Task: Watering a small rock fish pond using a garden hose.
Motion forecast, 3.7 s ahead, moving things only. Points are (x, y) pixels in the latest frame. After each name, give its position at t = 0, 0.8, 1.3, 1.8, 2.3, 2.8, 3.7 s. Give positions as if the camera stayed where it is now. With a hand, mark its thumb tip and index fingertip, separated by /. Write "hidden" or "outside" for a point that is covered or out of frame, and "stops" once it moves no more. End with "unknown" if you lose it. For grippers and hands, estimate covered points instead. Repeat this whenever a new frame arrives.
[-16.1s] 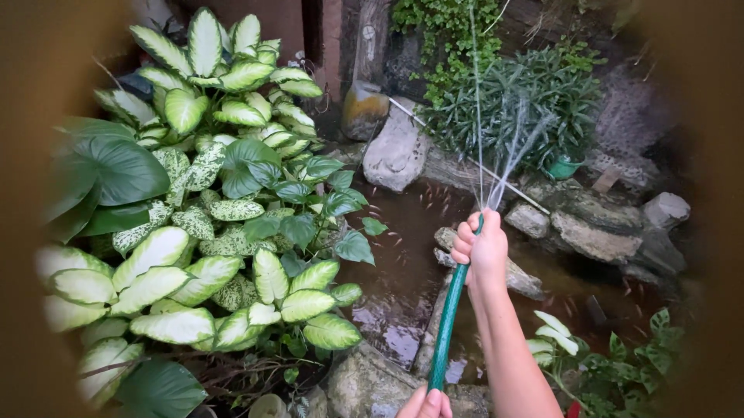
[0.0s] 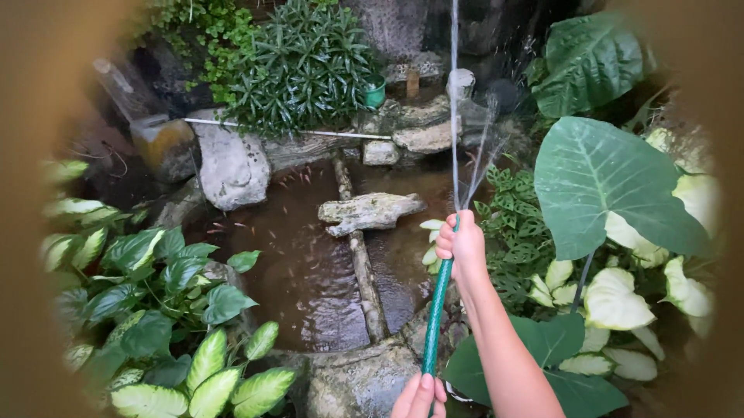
green garden hose: (438, 300) (440, 303) (450, 298) (454, 296) (454, 297) (457, 298) (467, 296)
right hand: (460, 211)/(455, 224) (462, 218)/(455, 231) (484, 211)/(477, 222) (489, 215)/(483, 226) (492, 221)/(485, 231) (494, 220)/(487, 231) (514, 221)/(505, 229)

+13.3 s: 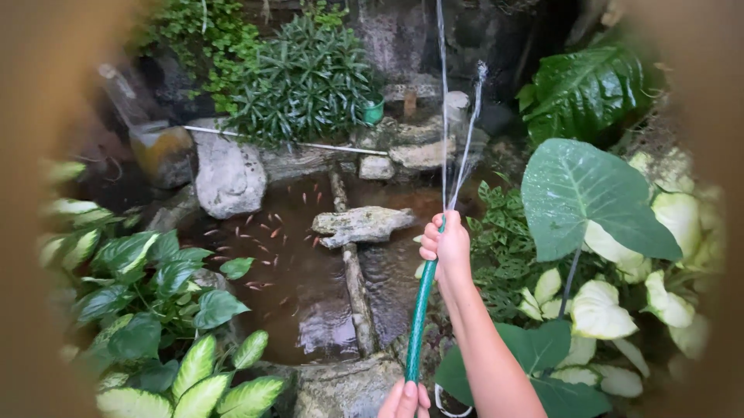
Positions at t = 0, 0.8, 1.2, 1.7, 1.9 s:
green garden hose: (421, 303) (428, 307) (431, 307) (442, 305) (448, 305)
right hand: (445, 212)/(441, 225) (456, 216)/(448, 229) (464, 224)/(456, 235) (485, 230)/(476, 239) (495, 235)/(487, 243)

